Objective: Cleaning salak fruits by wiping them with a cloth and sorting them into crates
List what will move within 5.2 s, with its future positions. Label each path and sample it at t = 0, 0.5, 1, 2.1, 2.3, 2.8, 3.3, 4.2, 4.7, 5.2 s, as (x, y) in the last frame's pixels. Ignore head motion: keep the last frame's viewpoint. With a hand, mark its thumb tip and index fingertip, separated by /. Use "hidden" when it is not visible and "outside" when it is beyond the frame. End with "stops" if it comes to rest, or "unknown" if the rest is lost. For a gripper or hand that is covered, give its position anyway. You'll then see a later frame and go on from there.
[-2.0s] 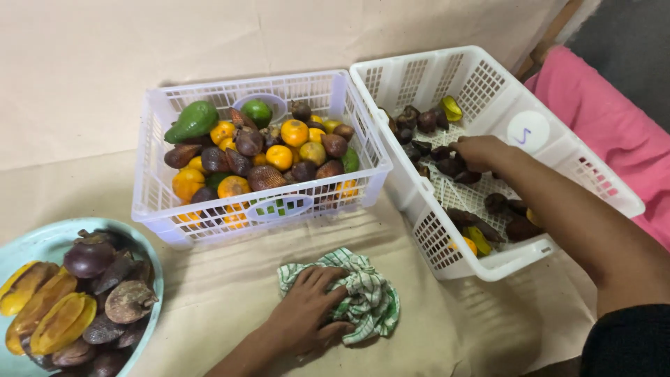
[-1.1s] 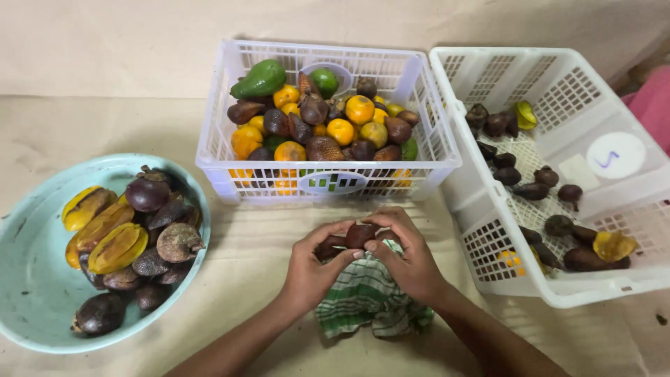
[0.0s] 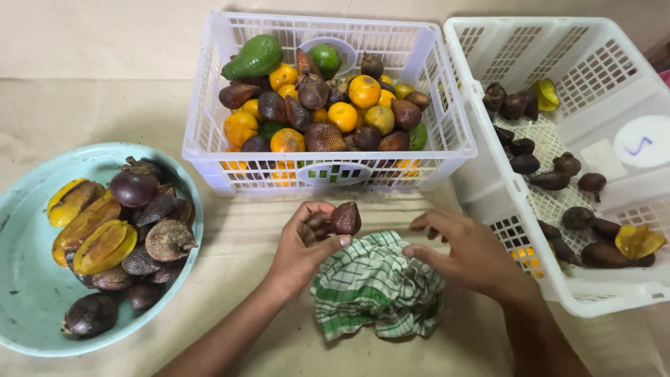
brown salak fruit: (345, 219) (334, 211) (340, 214) (353, 221) (358, 227) (364, 233) (352, 228) (375, 247) (375, 237) (377, 238)
left hand: (349, 241)/(334, 214) (342, 233)/(336, 203) (345, 234)/(342, 211) (350, 237)/(356, 217) (356, 243)/(362, 221) (360, 248)/(368, 229) (358, 247)/(354, 221) (373, 270)/(369, 232) (372, 265)/(366, 222) (376, 267)/(366, 224)
right hand: (406, 253)/(412, 235) (407, 317)/(394, 267) (422, 242)/(415, 231) (418, 238)/(400, 244) (403, 255)/(395, 246) (388, 264)/(379, 257) (391, 253)/(387, 250) (383, 264)/(385, 237) (396, 258)/(412, 222) (391, 255)/(393, 226)

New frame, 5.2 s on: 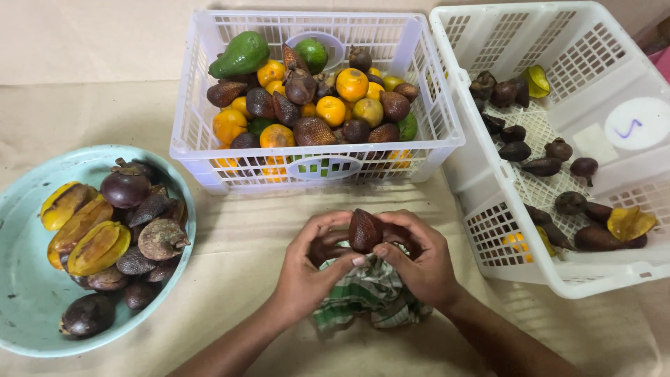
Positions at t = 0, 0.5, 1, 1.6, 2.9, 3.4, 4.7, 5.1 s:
brown salak fruit: (364, 231) (338, 227) (354, 238) (364, 245) stops
green and white checked cloth: (368, 290) (359, 282) (363, 284) (373, 292) (380, 289) (378, 287) (383, 287) (383, 290)
left hand: (363, 259)/(352, 218) (336, 240)/(342, 197) (349, 256)/(359, 223) (366, 259)/(374, 227) (356, 249)/(373, 226) (356, 254)/(374, 228) (351, 258)/(369, 232) (357, 261)/(372, 228)
right hand: (379, 248)/(380, 219) (372, 278)/(374, 278) (381, 265)/(381, 257) (379, 236)/(379, 235) (387, 233)/(383, 226) (388, 248)/(382, 241) (381, 269)/(371, 264) (387, 271)/(379, 265)

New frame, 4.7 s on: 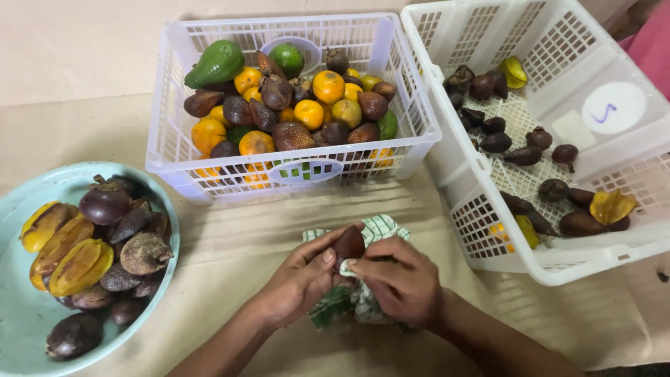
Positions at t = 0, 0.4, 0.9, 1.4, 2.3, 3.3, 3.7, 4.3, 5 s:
green and white checked cloth: (360, 285) (360, 287) (362, 287) (362, 289) (377, 277) (365, 291) (367, 294) (380, 283) (379, 292)
left hand: (334, 258)/(352, 230) (339, 260)/(355, 226) (343, 265)/(362, 231) (339, 264)/(361, 230) (332, 250)/(346, 215) (354, 283)/(352, 238) (353, 286)/(358, 242) (345, 278)/(354, 245) (341, 260)/(358, 231)
right hand: (363, 267)/(352, 262) (368, 268)/(359, 263) (367, 268)/(358, 262) (370, 260)/(358, 259) (395, 227)/(395, 224) (366, 260)/(357, 253) (369, 273)/(358, 268) (397, 236)/(393, 231) (372, 233)/(368, 226)

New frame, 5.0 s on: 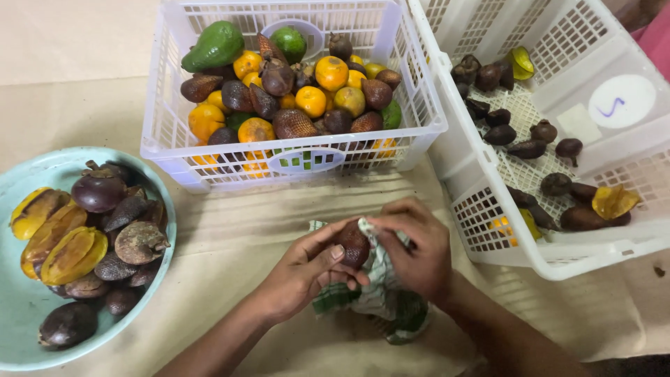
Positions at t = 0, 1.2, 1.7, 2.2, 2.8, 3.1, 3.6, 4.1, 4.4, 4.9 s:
brown salak fruit: (352, 247) (344, 237) (349, 238) (345, 232) (350, 236) (345, 234) (367, 274) (354, 261) (348, 263) (352, 257)
green and white checked cloth: (380, 285) (367, 288) (369, 287) (368, 286) (381, 277) (367, 285) (394, 269) (390, 272) (379, 286) (388, 276)
left hand: (342, 252)/(359, 223) (343, 258)/(355, 222) (347, 255)/(362, 225) (340, 244)/(356, 217) (340, 244)/(355, 217) (343, 253)/(356, 230) (371, 305)/(378, 260) (368, 296)/(353, 249) (366, 298)/(343, 246) (372, 288)/(351, 245)
right hand: (374, 226)/(370, 218) (363, 257)/(356, 252) (368, 255)/(358, 250) (362, 239)/(355, 230) (380, 215)/(376, 210) (365, 246)/(356, 238) (378, 213)/(375, 209) (378, 216)/(374, 214) (366, 242)/(359, 235) (380, 216)/(376, 211)

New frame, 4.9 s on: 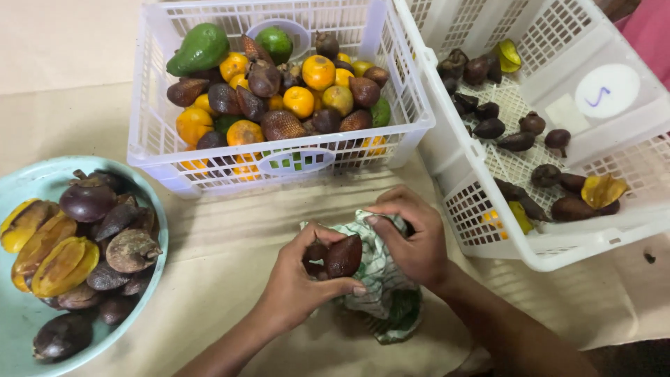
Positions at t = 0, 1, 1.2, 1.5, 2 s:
brown salak fruit: (343, 257) (335, 248) (339, 251) (336, 251) (341, 236)
green and white checked cloth: (379, 274) (359, 293) (377, 270) (368, 284) (368, 280)
left hand: (364, 287)/(342, 245) (357, 281)/(338, 238) (361, 279)/(341, 240) (357, 276)/(338, 240) (337, 250)/(340, 224)
right hand: (369, 215)/(365, 210) (353, 259)/(340, 254) (364, 213)/(361, 207) (356, 232)/(348, 221) (357, 225)/(353, 217)

